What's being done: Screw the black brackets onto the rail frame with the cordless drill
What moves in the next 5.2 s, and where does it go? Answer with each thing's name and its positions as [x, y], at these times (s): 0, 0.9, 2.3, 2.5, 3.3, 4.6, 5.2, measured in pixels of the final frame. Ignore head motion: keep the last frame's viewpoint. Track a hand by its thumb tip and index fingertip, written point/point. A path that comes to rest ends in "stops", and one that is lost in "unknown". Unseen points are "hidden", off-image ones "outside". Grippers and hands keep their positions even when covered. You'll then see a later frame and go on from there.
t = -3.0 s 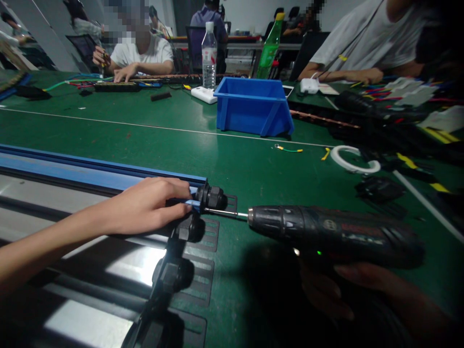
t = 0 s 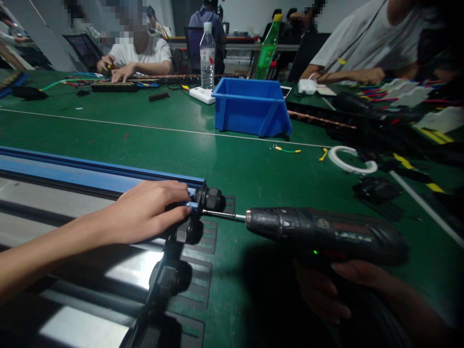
right hand: [339, 268]/[328, 291] [335, 267]/[327, 293] [337, 268]/[329, 292] [332, 265]/[320, 288] stops

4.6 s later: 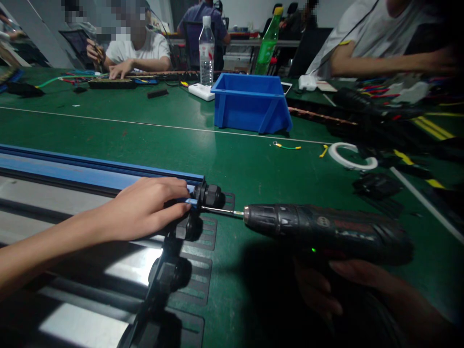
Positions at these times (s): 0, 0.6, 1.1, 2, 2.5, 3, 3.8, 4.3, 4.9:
black cordless drill: [334, 245] [333, 244] [332, 243] [331, 243] [332, 243] [342, 247] [369, 241] [360, 235] [354, 236]
blue rail with black end bracket: [94, 175] [95, 175] [94, 175] [95, 175] [95, 175] [90, 176] [88, 176] [93, 175] [71, 172]
left hand: [189, 203]/[189, 209] [189, 204]/[186, 210] [189, 203]/[188, 209] [189, 204]/[189, 209] [189, 204]/[189, 210] [189, 205]/[181, 211] [186, 204]/[212, 189] [186, 206]/[208, 193] [173, 196]/[194, 171]
right hand: [334, 261]/[319, 281] [334, 261]/[321, 284] [336, 265]/[321, 287] [332, 260]/[324, 288] [334, 261]/[317, 283] [344, 263]/[326, 294] [362, 234]/[338, 256] [360, 232]/[335, 254] [330, 226]/[310, 229]

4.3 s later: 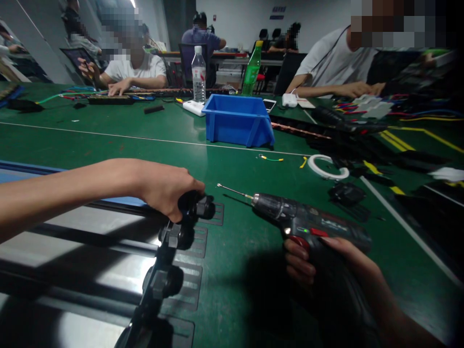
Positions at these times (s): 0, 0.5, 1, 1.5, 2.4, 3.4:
black cordless drill: [319, 238] [321, 239] [317, 239] [301, 238] stops
blue rail with black end bracket: [91, 189] [70, 186] [70, 186] [70, 186] [63, 189] [66, 185]
left hand: [178, 216]/[199, 204] [166, 209]/[185, 185] [128, 222]/[140, 203] [108, 206]/[116, 203] unknown
right hand: [322, 235]/[304, 255] [304, 231]/[288, 234] [319, 262]/[306, 256] [305, 248]/[317, 258] [190, 261]/[197, 210] [182, 265]/[185, 211]

